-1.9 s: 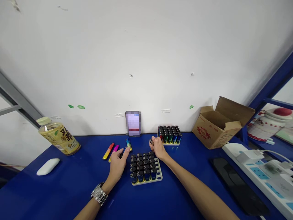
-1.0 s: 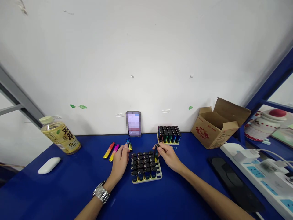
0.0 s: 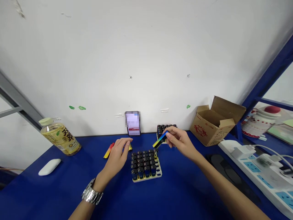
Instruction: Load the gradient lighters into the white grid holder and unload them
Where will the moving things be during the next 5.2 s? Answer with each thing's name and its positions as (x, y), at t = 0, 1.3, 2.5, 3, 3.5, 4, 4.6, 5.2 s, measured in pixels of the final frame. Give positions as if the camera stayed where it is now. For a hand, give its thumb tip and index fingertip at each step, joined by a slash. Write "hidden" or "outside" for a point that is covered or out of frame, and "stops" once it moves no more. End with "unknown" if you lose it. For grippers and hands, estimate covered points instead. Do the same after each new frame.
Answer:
blue-yellow gradient lighter: (160, 140) (156, 158) (150, 153) stops
red-yellow gradient lighter: (108, 150) (117, 146) (163, 125) (155, 140) (156, 139) (155, 149) (156, 154) (152, 158)
magenta-yellow gradient lighter: hidden (120, 150) (134, 134) (124, 140) (124, 141) (124, 141) (124, 142) (127, 141)
black-topped gradient lighter: hidden hidden (125, 142) (119, 145) (119, 146) stops
left hand: (130, 143)/(133, 141) (118, 151)/(115, 153) (134, 136)/(134, 135) (125, 140)/(124, 140) (125, 141)/(125, 142) (125, 141)/(125, 142) stops
right hand: (165, 135)/(163, 137) (157, 171)/(157, 158) (157, 126)/(155, 129) (151, 139)/(157, 146) (153, 139)/(157, 146) (152, 148)/(153, 147) (154, 152)/(158, 151) (149, 157)/(154, 158)

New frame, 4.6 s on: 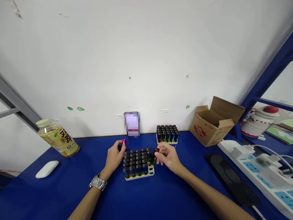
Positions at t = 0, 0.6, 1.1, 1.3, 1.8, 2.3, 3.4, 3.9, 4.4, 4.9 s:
red-yellow gradient lighter: (155, 155) (151, 159) (151, 161) stops
magenta-yellow gradient lighter: (124, 142) (126, 142) (124, 144) (124, 144) (124, 143) (139, 141) (153, 142) (155, 141) stops
black-topped gradient lighter: (119, 147) (120, 148) (117, 147) (117, 147) (116, 146) (129, 147) (127, 140) (128, 139) (128, 139) (140, 143)
left hand: (125, 143)/(125, 143) (126, 143)/(127, 142) (125, 140)/(125, 139) (125, 141)/(125, 139) (125, 139)/(125, 138) (138, 142)/(141, 138) (131, 134)/(131, 142) (133, 137)/(129, 144) (133, 136)/(129, 145) (141, 134)/(143, 130)
right hand: (153, 153)/(157, 152) (149, 158)/(154, 159) (149, 161)/(154, 163) (151, 160)/(156, 161) (149, 163)/(153, 161) (139, 139)/(132, 133) (151, 134)/(153, 147) (153, 135)/(155, 147) (153, 137)/(156, 148) (154, 134)/(154, 147)

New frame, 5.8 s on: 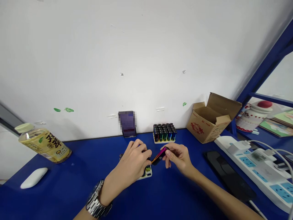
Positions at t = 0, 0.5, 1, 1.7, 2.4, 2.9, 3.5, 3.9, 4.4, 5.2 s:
white grid holder: (146, 173) (146, 173) (137, 169) (153, 158) stops
magenta-yellow gradient lighter: (159, 155) (150, 168) (163, 158) (163, 158) (163, 158) (163, 158) hidden hidden hidden hidden
blue-yellow gradient lighter: hidden hidden hidden (139, 157) (139, 157) (137, 162) (136, 157) (126, 160) (125, 154) hidden
silver-yellow gradient lighter: hidden hidden hidden hidden hidden hidden (134, 167) (120, 156) (121, 151) (125, 146)
left hand: (150, 159)/(147, 162) (149, 156)/(150, 159) (113, 159)/(120, 152) (121, 131)/(130, 132) (129, 143)/(134, 142) (133, 158)/(132, 155) (138, 157)/(133, 158) (125, 151)/(121, 159) (124, 157)/(120, 150) (137, 153)/(135, 144)
right hand: (165, 151)/(161, 153) (153, 166)/(152, 172) (153, 154)/(149, 147) unknown

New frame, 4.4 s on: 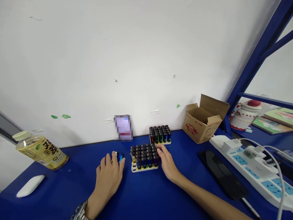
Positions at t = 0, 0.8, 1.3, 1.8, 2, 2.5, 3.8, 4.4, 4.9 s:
blue-yellow gradient lighter: (121, 158) hidden hidden (124, 152) stops
silver-yellow gradient lighter: hidden hidden (127, 153) (110, 153) (112, 155) (113, 150) (117, 155) stops
silver-yellow gradient lighter: hidden hidden (125, 159) (105, 148) (107, 149) (108, 152) (112, 156) stops
magenta-yellow gradient lighter: hidden hidden hidden (133, 150) (133, 150) (133, 150) (107, 152) (107, 157) (107, 157)
red-yellow gradient lighter: hidden hidden hidden hidden hidden hidden hidden (138, 163) (134, 158)
left hand: (121, 161)/(117, 154) (133, 156)/(131, 147) (132, 153)/(130, 151) (112, 146)/(107, 152) (111, 146)/(108, 152) (119, 152)/(115, 146) (108, 152)/(108, 156) (135, 163)/(134, 160) (134, 158)/(131, 157)

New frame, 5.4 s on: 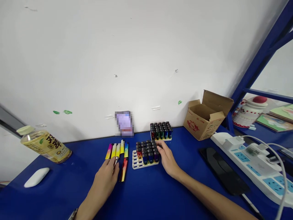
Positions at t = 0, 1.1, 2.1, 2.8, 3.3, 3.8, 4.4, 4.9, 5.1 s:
white grid holder: (146, 156) (146, 156) (146, 156) (146, 156) (146, 156) (146, 156) (146, 156) (147, 158) (151, 158)
silver-yellow gradient lighter: (116, 162) (124, 175) stops
silver-yellow gradient lighter: hidden (139, 148) (126, 152) (118, 175) stops
red-yellow gradient lighter: hidden (136, 142) (113, 146) (108, 166) (111, 164) (113, 177) stops
magenta-yellow gradient lighter: hidden (133, 142) (110, 147) (101, 169) (105, 165) (111, 168) stops
purple-yellow gradient lighter: hidden hidden hidden hidden hidden hidden (142, 157) (133, 148) (133, 151)
blue-yellow gradient lighter: hidden hidden hidden hidden hidden hidden (137, 158) (126, 143) (130, 143)
left hand: (117, 161)/(118, 162) (138, 144)/(138, 136) (123, 142)/(121, 146) (107, 163)/(103, 165) (116, 174)/(117, 164) (145, 157)/(144, 152) (144, 154)/(141, 153) (134, 141)/(131, 142) (133, 143)/(131, 145)
right hand: (159, 146)/(154, 145) (159, 146)/(153, 145) (159, 146)/(154, 145) (159, 147)/(153, 145) (159, 146)/(154, 145) (159, 146)/(153, 143) (159, 145)/(153, 143) (151, 157)/(153, 140) (159, 155)/(156, 141)

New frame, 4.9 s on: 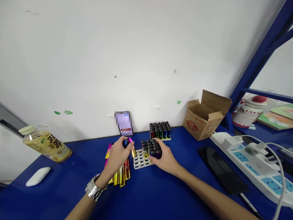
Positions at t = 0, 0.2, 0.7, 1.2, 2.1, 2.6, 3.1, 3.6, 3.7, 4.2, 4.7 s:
white grid holder: (146, 157) (150, 158) (151, 157) (152, 157) (153, 158) (153, 158) (153, 155) (153, 155) (153, 155) (154, 155) (156, 156)
purple-yellow gradient lighter: (132, 147) (132, 150) hidden hidden (126, 149) stops
blue-yellow gradient lighter: (125, 143) (129, 143) (137, 139) (145, 143) (138, 140) stops
red-yellow gradient lighter: hidden hidden hidden hidden (154, 149) (153, 144) (136, 147) (140, 155) stops
blue-yellow gradient lighter: hidden hidden hidden hidden hidden (149, 146) (131, 151) (134, 157) stops
silver-yellow gradient lighter: hidden hidden hidden hidden hidden hidden (128, 140) (134, 142) (138, 137) (147, 137) (144, 140)
left hand: (133, 141)/(130, 142) (132, 143)/(130, 145) (138, 137)/(136, 142) (143, 141)/(142, 138) (154, 152)/(153, 152) (153, 147)/(154, 142) (136, 138)/(131, 144) (135, 142)/(136, 143) (138, 139)/(138, 138) (144, 138)/(149, 138) (155, 149)/(154, 149)
right hand: (150, 157)/(152, 139) (158, 154)/(155, 140) (158, 154)/(156, 140) (158, 154)/(157, 140) (159, 153)/(159, 140) (159, 153)/(159, 140) (159, 153)/(159, 140) (159, 153)/(159, 140) (159, 153)/(158, 140) (158, 153)/(159, 140) (165, 142)/(158, 141)

